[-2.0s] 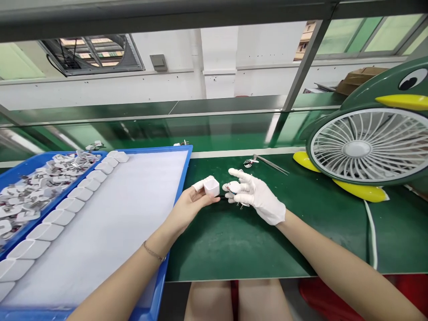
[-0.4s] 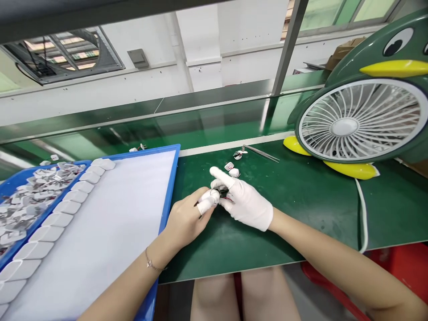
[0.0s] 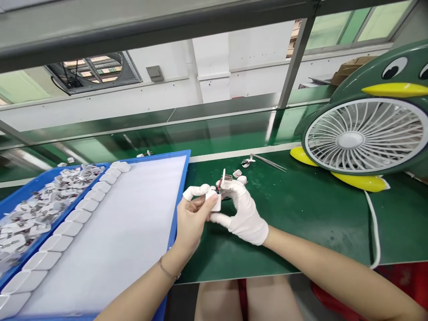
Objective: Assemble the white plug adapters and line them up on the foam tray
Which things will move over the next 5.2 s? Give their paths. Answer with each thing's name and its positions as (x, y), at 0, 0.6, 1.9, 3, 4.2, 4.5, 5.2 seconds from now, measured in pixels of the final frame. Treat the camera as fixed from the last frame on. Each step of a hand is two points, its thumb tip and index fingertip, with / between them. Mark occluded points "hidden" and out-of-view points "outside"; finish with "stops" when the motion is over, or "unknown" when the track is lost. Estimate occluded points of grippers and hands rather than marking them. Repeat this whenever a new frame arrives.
white adapter housing: (213, 202) (223, 207) (220, 206) (219, 215) (200, 192) (208, 202) (211, 201)
wired circuit board with plug cap: (222, 182) (224, 190) (237, 205) (240, 219) (211, 199) (220, 216) (225, 214)
black tweezers: (222, 198) (222, 198) (222, 198) (222, 198) (225, 198) (242, 193) (237, 202)
left hand: (216, 193)/(204, 194) (227, 215)/(227, 203) (222, 221)/(228, 213) (224, 227)/(223, 212) (208, 198)/(198, 178) (214, 209)/(207, 177) (218, 209)/(210, 177)
right hand: (214, 213)/(223, 184) (227, 208)/(227, 197) (235, 213)/(230, 200) (237, 228)/(235, 210) (227, 201)/(224, 199) (234, 197)/(237, 187) (233, 203)/(230, 187)

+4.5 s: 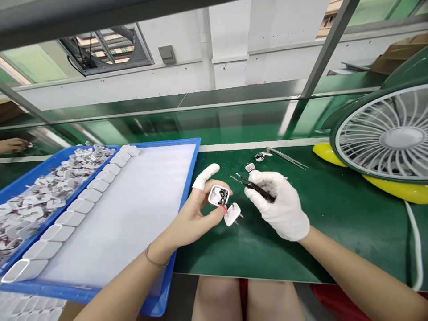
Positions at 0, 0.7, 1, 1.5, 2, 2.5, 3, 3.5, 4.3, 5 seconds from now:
white adapter housing: (218, 196) (221, 194) (220, 193) (222, 194) (222, 198) (223, 200) (223, 200) (223, 200) (219, 195) (209, 191)
wired circuit board with plug cap: (231, 213) (235, 209) (235, 208) (236, 209) (232, 212) (235, 215) (235, 215) (235, 214) (230, 208) (227, 205)
black tweezers: (256, 189) (248, 198) (248, 197) (248, 198) (247, 202) (246, 205) (245, 205) (245, 204) (246, 204) (244, 178)
left hand: (225, 205)/(219, 168) (228, 204)/(221, 168) (227, 202)/(222, 167) (229, 203)/(226, 170) (228, 206)/(226, 170) (229, 207)/(228, 171) (229, 209)/(229, 171) (229, 208)/(229, 172) (220, 204)/(222, 167) (218, 199)/(209, 164)
right hand: (247, 193)/(251, 182) (244, 198)/(242, 181) (244, 199)/(242, 181) (244, 198)/(242, 180) (243, 203)/(241, 184) (242, 205)/(238, 186) (243, 206)/(239, 187) (243, 203)/(240, 184) (243, 207)/(235, 198) (250, 183)/(243, 179)

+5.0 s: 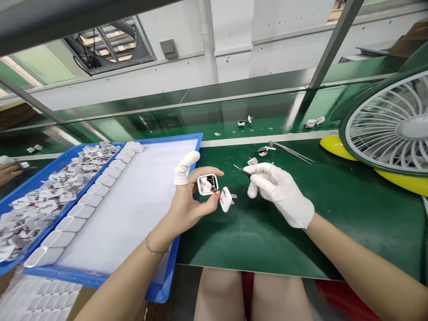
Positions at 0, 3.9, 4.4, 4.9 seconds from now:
black tweezers: (246, 173) (242, 193) stops
white adapter housing: (58, 239) (58, 239) (152, 208) (228, 184)
wired circuit board with plug cap: hidden (267, 117) (277, 114) (253, 148)
right hand: (250, 178)/(244, 173) (270, 119)/(269, 112) (272, 120)/(272, 112) (264, 141)/(249, 141)

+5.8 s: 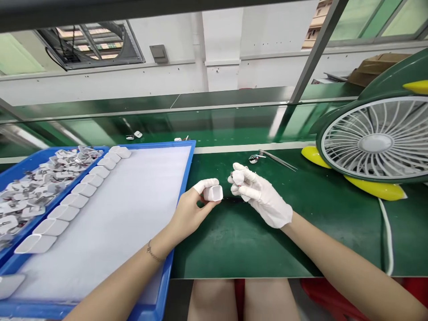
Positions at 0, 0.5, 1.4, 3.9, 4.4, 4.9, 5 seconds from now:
wired circuit board with plug cap: (237, 177) (232, 196) (218, 179) hidden hidden hidden hidden
white adapter housing: (8, 285) (8, 285) (8, 285) (8, 285) (8, 285) (27, 243) (147, 212)
wired circuit board with plug cap: (256, 158) (256, 158) (256, 158) (256, 158) (256, 158) (248, 164) (245, 166)
right hand: (236, 189)/(233, 165) (237, 199)/(226, 196) (227, 204)/(234, 173) unknown

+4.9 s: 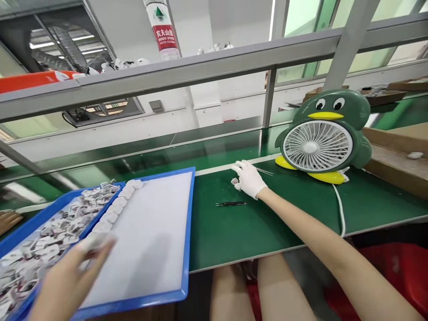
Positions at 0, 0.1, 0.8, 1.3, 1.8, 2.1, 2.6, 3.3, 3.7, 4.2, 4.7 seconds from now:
white adapter housing: (100, 241) (172, 211) (214, 201) (197, 202) (209, 197) (216, 207) (217, 211) (218, 212) (220, 211) (225, 212) (224, 211)
wired circuit board with plug cap: (239, 180) (238, 181) (229, 189) (231, 189) (232, 191) (236, 205) (233, 209) (233, 211) (236, 211) (228, 206) (226, 206)
left hand: (115, 248)/(110, 246) (178, 218)/(173, 207) (218, 202)/(216, 191) (211, 196)/(200, 196) (212, 199)/(208, 188) (217, 207)/(217, 195) (218, 209)/(218, 197) (220, 212)/(218, 199) (223, 211)/(227, 205) (226, 201)/(221, 203) (229, 210)/(223, 203)
right hand: (234, 177)/(232, 170) (231, 172)/(232, 170) (227, 187)/(225, 184) (229, 188)/(232, 185) (228, 192)/(228, 181) (226, 204)/(222, 195) (226, 207)/(220, 202) (229, 210)/(227, 211) (226, 208)/(223, 187) (221, 216)/(224, 197) (225, 210)/(222, 199)

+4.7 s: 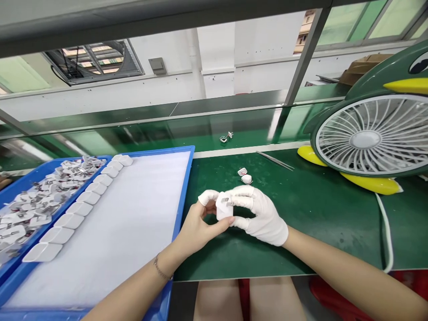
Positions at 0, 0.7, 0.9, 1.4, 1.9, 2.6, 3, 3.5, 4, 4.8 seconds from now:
white adapter housing: (224, 210) (224, 219) (222, 217) (217, 219) (209, 212) (172, 191) (209, 204) (221, 207) (221, 210) (215, 207)
wired circuit board with plug cap: (226, 200) (229, 241) (227, 239) (222, 245) (213, 231) (154, 186) (197, 191) (214, 192) (215, 194) (207, 190)
left hand: (233, 219)/(225, 207) (225, 223)/(229, 204) (227, 228)/(228, 204) (227, 233)/(222, 211) (218, 225)/(210, 210) (163, 180)/(175, 185) (212, 194)/(208, 195) (226, 198)/(217, 200) (225, 200)/(218, 207) (217, 192)/(223, 205)
right hand: (227, 218)/(225, 204) (225, 215)/(224, 196) (236, 202)/(231, 194) (237, 204)/(230, 197) (235, 205)/(228, 204) (235, 204)/(228, 204) (218, 221)/(219, 193) (219, 215)/(223, 198) (221, 221)/(221, 202) (218, 216)/(213, 197)

